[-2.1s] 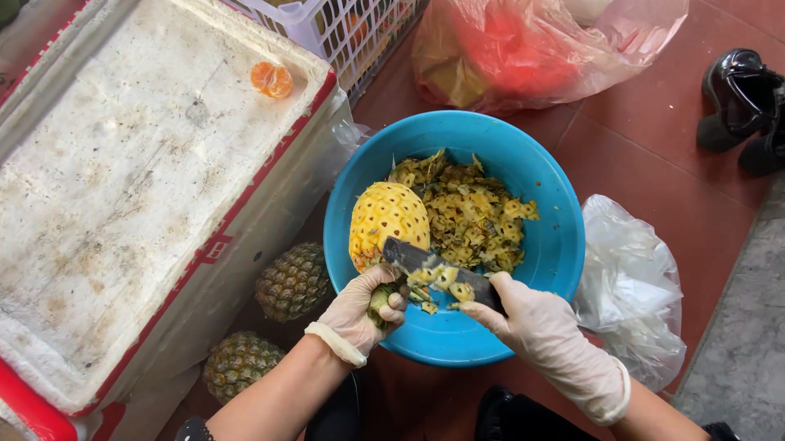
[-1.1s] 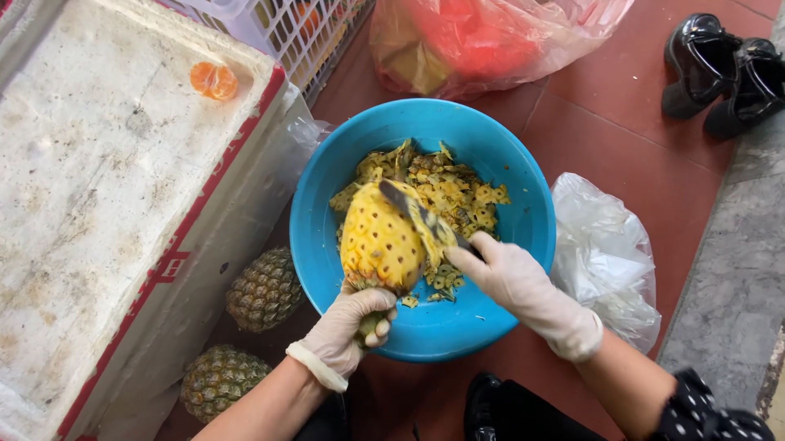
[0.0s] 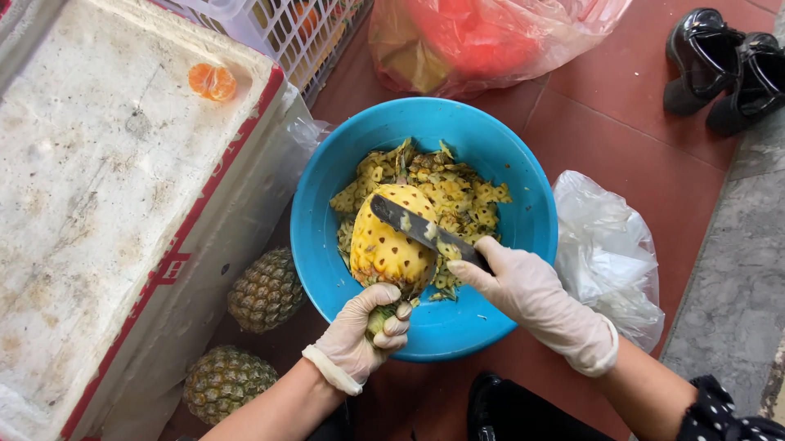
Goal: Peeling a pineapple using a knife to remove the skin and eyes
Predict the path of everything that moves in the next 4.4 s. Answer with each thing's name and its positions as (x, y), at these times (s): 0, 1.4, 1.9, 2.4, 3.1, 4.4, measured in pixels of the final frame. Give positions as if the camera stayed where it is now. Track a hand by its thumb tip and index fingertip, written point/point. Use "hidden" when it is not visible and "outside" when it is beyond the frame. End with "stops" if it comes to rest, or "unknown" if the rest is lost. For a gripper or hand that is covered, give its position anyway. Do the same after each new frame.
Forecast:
peeled yellow pineapple: (394, 240) (389, 247) (394, 244) (390, 246) (409, 258) (415, 264)
dark-bladed knife: (432, 235) (425, 249) (453, 283) (451, 269) (448, 239) (453, 223)
left hand: (399, 294)/(393, 294) (409, 304)/(373, 274) (407, 299)/(382, 276) (403, 300)/(376, 269) (417, 315)/(381, 269) (413, 322)/(396, 285)
right hand: (456, 268)/(482, 260) (445, 281)/(483, 269) (482, 318)/(505, 295) (472, 301)/(500, 289) (468, 272)/(492, 279) (470, 242)/(485, 273)

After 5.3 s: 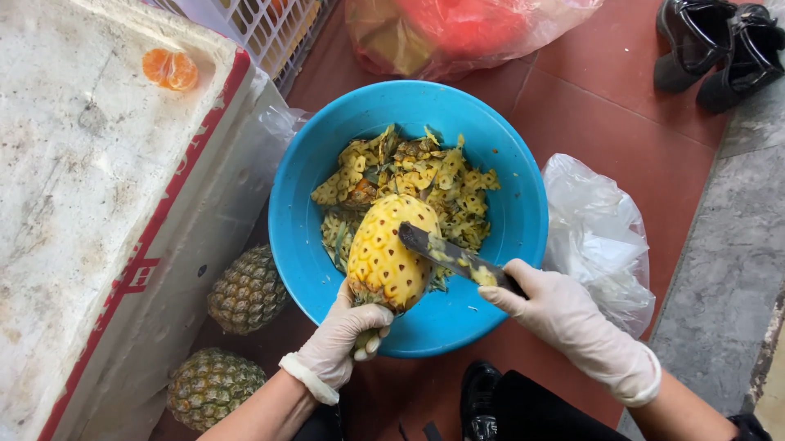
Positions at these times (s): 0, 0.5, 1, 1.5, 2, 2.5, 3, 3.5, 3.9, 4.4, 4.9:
peeled yellow pineapple: (392, 251) (402, 253) (370, 229) (372, 235) (384, 242) (392, 247) (392, 250) (395, 257) (389, 247) (392, 250) (400, 252)
dark-bladed knife: (459, 260) (475, 210) (430, 280) (418, 265) (443, 262) (457, 242) (424, 243) (434, 229) (449, 252) (444, 227) (456, 254)
left hand: (390, 316)/(374, 274) (401, 316)/(375, 265) (375, 289)/(337, 250) (387, 292)/(337, 263) (393, 301)/(337, 257) (395, 307)/(348, 251) (401, 309)/(348, 256) (397, 321)/(344, 252) (392, 310)/(342, 248) (390, 314)/(341, 248) (399, 312)/(362, 255)
right hand: (485, 291)/(507, 285) (491, 233)/(496, 270) (459, 315)/(493, 288) (444, 298)/(474, 280) (468, 297)/(498, 282) (480, 276)/(499, 287) (444, 278)/(483, 265) (454, 260)/(484, 256) (469, 285)/(504, 278) (498, 273)/(461, 253) (485, 289)/(503, 295)

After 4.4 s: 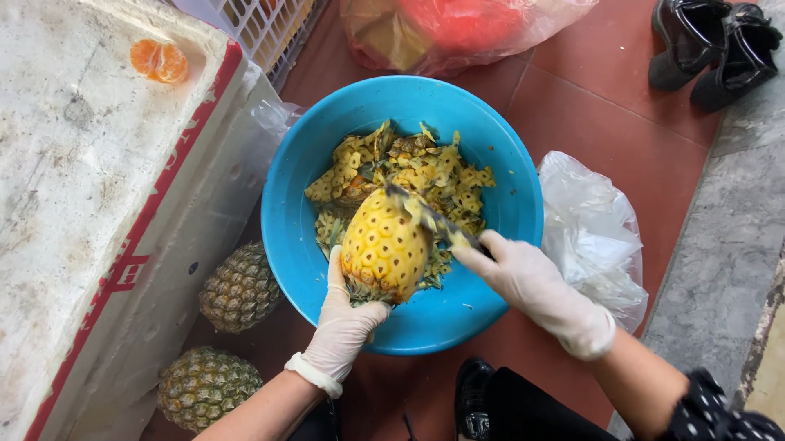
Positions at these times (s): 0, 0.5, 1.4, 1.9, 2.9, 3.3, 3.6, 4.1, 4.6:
peeled yellow pineapple: (385, 246) (393, 248) (377, 238) (404, 266) (377, 245) (391, 260) (405, 268) (392, 257) (385, 259)
dark-bladed knife: (438, 223) (449, 251) (426, 282) (420, 213) (431, 266) (418, 222) (421, 209) (455, 254) (420, 216)
left hand: (383, 311)/(334, 244) (392, 308)/(354, 252) (379, 302)/(329, 248) (402, 329)/(361, 250) (384, 305)/(326, 247) (388, 316)/(339, 248) (392, 335)/(353, 253) (388, 319)/(342, 250) (379, 322)/(334, 248)
right hand: (492, 270)/(454, 249) (478, 285)/(496, 292) (454, 316)/(489, 290) (436, 235)/(463, 238) (451, 295)/(485, 290) (435, 248)/(470, 258) (437, 223)/(447, 244) (478, 286)/(505, 286) (434, 230)/(461, 256)

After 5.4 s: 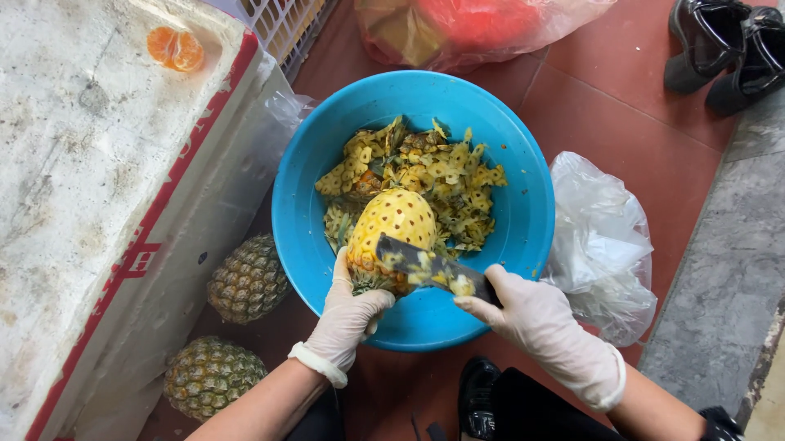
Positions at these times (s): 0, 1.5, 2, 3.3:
peeled yellow pineapple: (392, 239) (409, 263) (401, 252) (392, 231)
dark-bladed knife: (439, 272) (465, 237) (473, 255) (480, 192)
left hand: (391, 297)/(344, 243) (397, 327)/(362, 249) (388, 314)/(362, 250) (390, 298)/(380, 302)
right hand: (461, 306)/(499, 290) (485, 272)/(508, 280) (495, 289)/(517, 303) (504, 225)/(470, 247)

